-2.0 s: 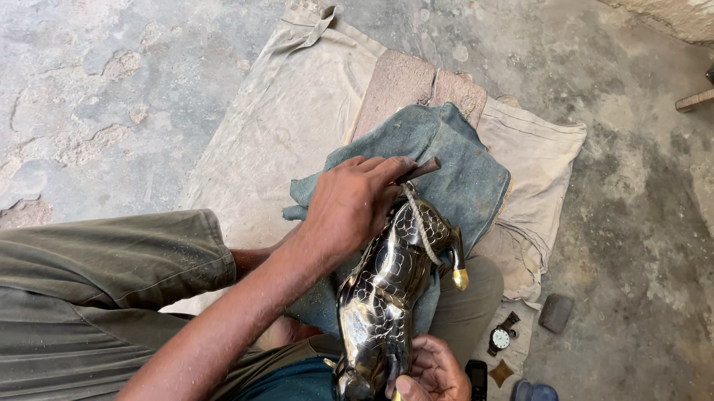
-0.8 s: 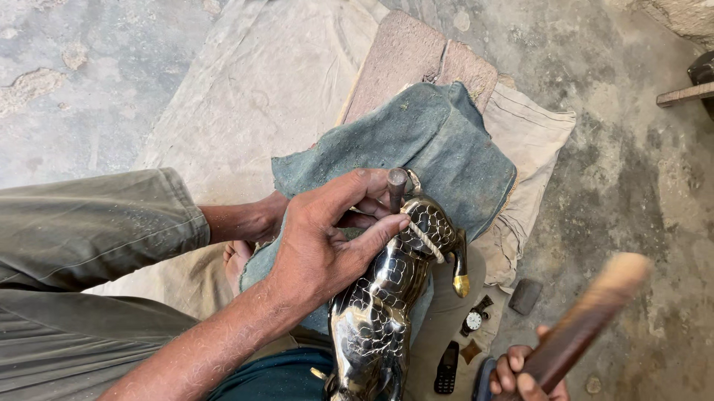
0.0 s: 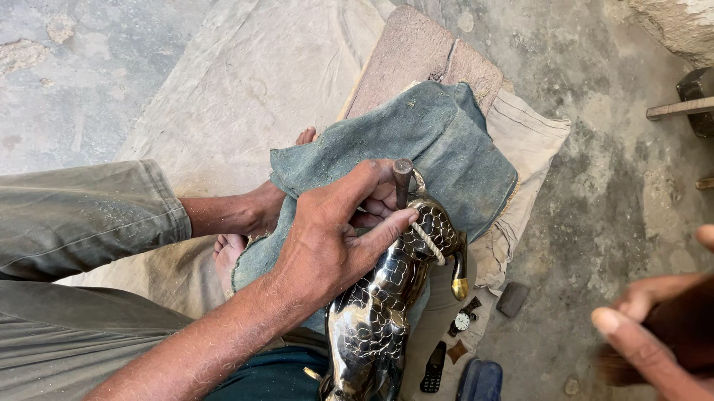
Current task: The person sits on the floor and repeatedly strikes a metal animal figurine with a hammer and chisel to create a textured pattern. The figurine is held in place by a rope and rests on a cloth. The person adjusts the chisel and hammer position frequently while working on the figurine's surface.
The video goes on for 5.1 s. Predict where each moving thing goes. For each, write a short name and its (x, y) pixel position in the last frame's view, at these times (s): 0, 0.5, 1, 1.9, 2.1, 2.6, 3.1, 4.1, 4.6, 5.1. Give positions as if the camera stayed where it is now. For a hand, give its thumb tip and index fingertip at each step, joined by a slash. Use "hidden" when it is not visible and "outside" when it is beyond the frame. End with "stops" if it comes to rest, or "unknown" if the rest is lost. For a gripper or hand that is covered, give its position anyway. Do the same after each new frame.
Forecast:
metal chisel: (402, 188) (413, 194) (404, 203) (406, 204) (406, 202) (422, 200) (439, 197) (397, 194) (401, 251) (486, 234)
wooden mallet stick: (669, 332) (592, 132) (663, 142) (545, 208) (536, 160) (520, 224) (551, 177) (524, 207) (598, 208) (616, 340)
white rope: (425, 237) (425, 237) (425, 237) (425, 237) (425, 237) (425, 237) (425, 237) (413, 232) (408, 275) (411, 278)
left hand: (408, 223)/(401, 182) (414, 226)/(416, 175) (413, 226)/(405, 185) (421, 233)/(408, 190) (420, 231)/(407, 191) (428, 236)/(421, 200) (435, 235)/(434, 185) (373, 219)/(396, 188) (386, 276)/(407, 242) (465, 242)/(505, 223)
right hand: (590, 311)/(616, 280) (603, 264)/(615, 239) (612, 249)/(632, 224) (620, 271)/(619, 210) (608, 262)/(611, 213) (574, 248)/(576, 190) (576, 244)/(576, 213) (490, 305)/(500, 260) (526, 307)/(544, 254) (539, 347)/(569, 325)

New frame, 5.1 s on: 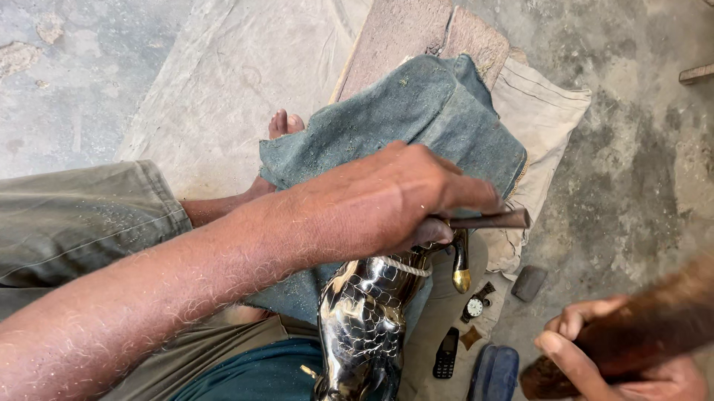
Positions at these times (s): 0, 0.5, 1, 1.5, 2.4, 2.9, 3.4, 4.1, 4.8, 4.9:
metal chisel: (486, 221) (490, 241) (468, 184) (454, 186) (497, 223) (499, 248) (499, 241) (493, 242) (330, 230) (328, 195)
wooden mallet stick: (641, 332) (581, 303) (619, 354) (692, 337) (460, 302) (588, 322) (611, 312) (628, 339) (450, 317) (451, 315)
white rope: (404, 266) (404, 266) (404, 266) (404, 266) (404, 266) (404, 266) (404, 266) (404, 266) (390, 258) (392, 229)
left hand: (463, 229)/(508, 206) (455, 250)/(513, 227) (450, 221)/(461, 183) (443, 226)/(451, 180) (470, 250)/(504, 208) (471, 230)/(521, 228) (455, 224)/(516, 218) (460, 231)/(510, 219) (338, 242)/(336, 220) (346, 219)/(346, 204)
right hand: (554, 339)/(588, 316) (536, 352)/(555, 342) (598, 335)/(624, 321) (623, 301)/(651, 264) (440, 310)/(448, 292) (496, 329)/(521, 317) (528, 316)/(545, 298) (559, 322)/(582, 308) (416, 329)/(435, 308) (418, 326)/(437, 304)

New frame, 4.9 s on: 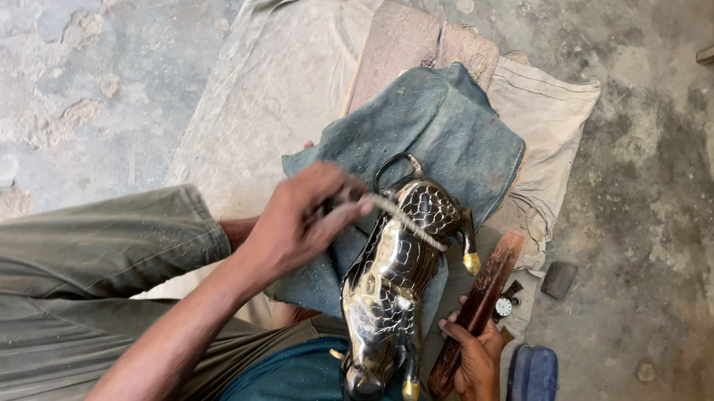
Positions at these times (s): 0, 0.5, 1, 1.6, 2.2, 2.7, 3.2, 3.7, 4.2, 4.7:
metal chisel: (346, 196) (371, 168) (345, 133) (307, 175) (415, 196) (447, 211) (451, 214) (445, 217) (442, 227) hidden
wooden mallet stick: (477, 311) (482, 307) (484, 304) (481, 310) (521, 309) (692, 313) (697, 250) (712, 352) (671, 261) (501, 293)
white rope: (405, 222) (421, 203) (419, 170) (389, 194) (350, 193) stops
left hand: (362, 215)/(362, 203) (393, 185)/(384, 178) (375, 134)/(373, 125) (307, 203)/(324, 169) (412, 238)/(416, 201) (435, 242)/(461, 197) (431, 240)/(463, 194) (425, 244)/(457, 202) (419, 251)/(451, 211) outside/(461, 372)
right hand: (445, 323)/(462, 301) (446, 319)/(464, 298) (446, 318)/(463, 298) (445, 321)/(464, 299) (484, 329)/(499, 299) (616, 325)/(643, 309) (627, 312)/(650, 277) (640, 324)/(666, 309) (630, 313)/(665, 292) (465, 316)/(482, 291)

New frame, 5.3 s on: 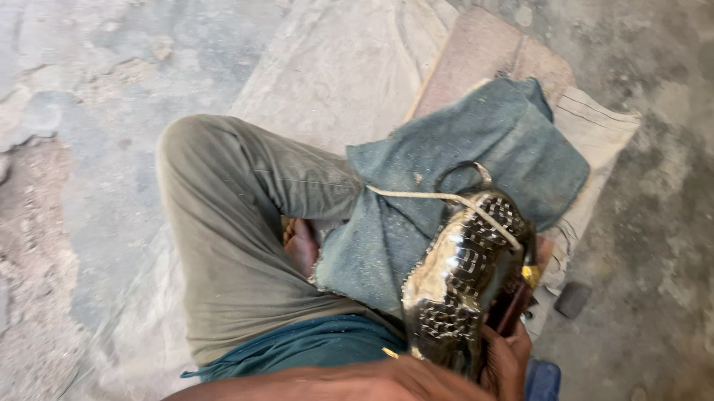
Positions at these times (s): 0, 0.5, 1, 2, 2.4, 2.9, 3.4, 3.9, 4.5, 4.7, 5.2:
metal chisel: hidden (478, 220) (552, 237) (561, 286) (561, 290) (549, 243) (519, 225) (489, 229) (554, 254) (553, 256) (556, 271)
wooden mallet stick: (521, 295) (525, 325) (667, 337) (633, 342) outside (709, 317) (673, 192) (606, 209) outside (670, 285) (656, 328)
black and gold metal bull figurine: (457, 281) (466, 313) stops
left hand: outside/(506, 389) (477, 258)/(479, 226) (519, 265)/(538, 234) (536, 257)/(561, 269) (524, 280)/(576, 278) (507, 257)/(550, 225) (507, 263)/(510, 219) (490, 265)/(477, 237) (533, 278)/(563, 239) (515, 273)/(553, 233) (519, 249)/(567, 249)
right hand: (478, 323)/(494, 300) (495, 334)/(508, 317) (587, 347)/(618, 324) (545, 367)/(564, 354) (572, 369)/(584, 371) (624, 319)/(659, 283) (646, 298)/(631, 229) (649, 233)/(645, 193) (681, 321)/(700, 280) (608, 344)/(616, 316) (588, 369)/(605, 354)

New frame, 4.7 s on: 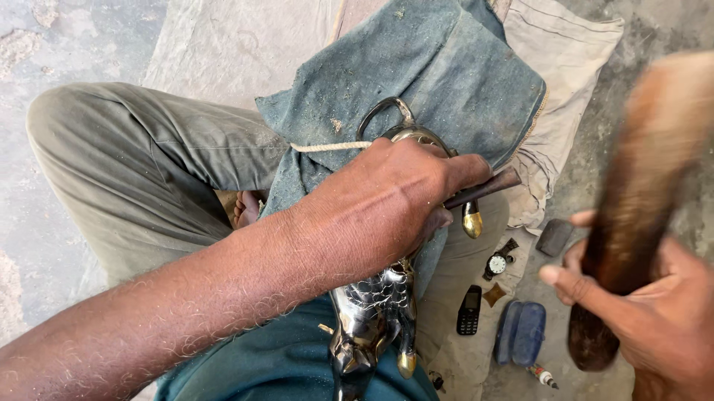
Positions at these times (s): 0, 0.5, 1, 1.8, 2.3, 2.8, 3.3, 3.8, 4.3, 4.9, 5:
metal chisel: (482, 189) (491, 207) (486, 267) (457, 187) (426, 169) (401, 172) (485, 214) (493, 239) (487, 273) (395, 171) (375, 170)
wooden mallet stick: (636, 206) (621, 255) (544, 321) (666, 266) (599, 101) (575, 99) (650, 308) (631, 309) (634, 381) (645, 289) (657, 324)
left hand: (442, 215)/(481, 161) (446, 187)/(504, 179) (470, 226)/(518, 254) (429, 221)/(455, 171) (419, 215)/(419, 164) (408, 215)/(389, 188) (444, 209)/(494, 191) (453, 212)/(509, 219) (476, 242)/(525, 264) (402, 212)/(395, 180) (394, 211)/(372, 185)
right hand: (571, 279)/(578, 248) (551, 307)/(568, 290) (502, 333)/(525, 330) (614, 236)/(650, 186) (598, 227)/(584, 145) (612, 178)/(611, 115) (639, 286)/(653, 234) (539, 349)/(558, 334) (513, 369)/(527, 368) (563, 329)/(596, 298) (590, 312)/(644, 260)

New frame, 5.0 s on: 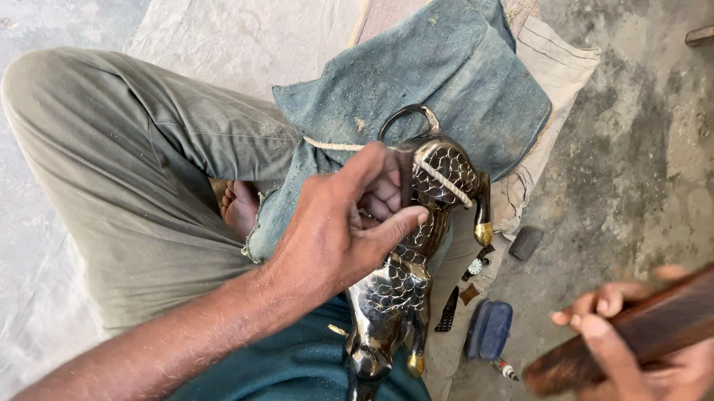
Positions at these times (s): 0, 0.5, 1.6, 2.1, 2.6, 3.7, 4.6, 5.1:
metal chisel: (405, 177) (401, 185) (494, 233) (487, 223) (455, 183) (405, 180) (474, 224) (452, 181)
wooden mallet stick: (636, 332) (632, 80) (588, 306) (649, 288) (606, 154) (563, 152) (603, 289) (672, 297)
left hand: (421, 218)/(400, 192) (423, 219)/(397, 195) (455, 260)/(517, 221) (454, 245)/(503, 210) (437, 228)/(449, 176) (415, 216)/(392, 199) (443, 250)/(489, 214) (435, 221)/(460, 168)
right hand: (579, 320)/(627, 276) (608, 162)/(620, 125) (532, 336)/(557, 327) (567, 327)/(589, 306) (593, 256)/(603, 214) (608, 204)/(617, 182) (597, 321)/(636, 304) (618, 279)/(645, 273)

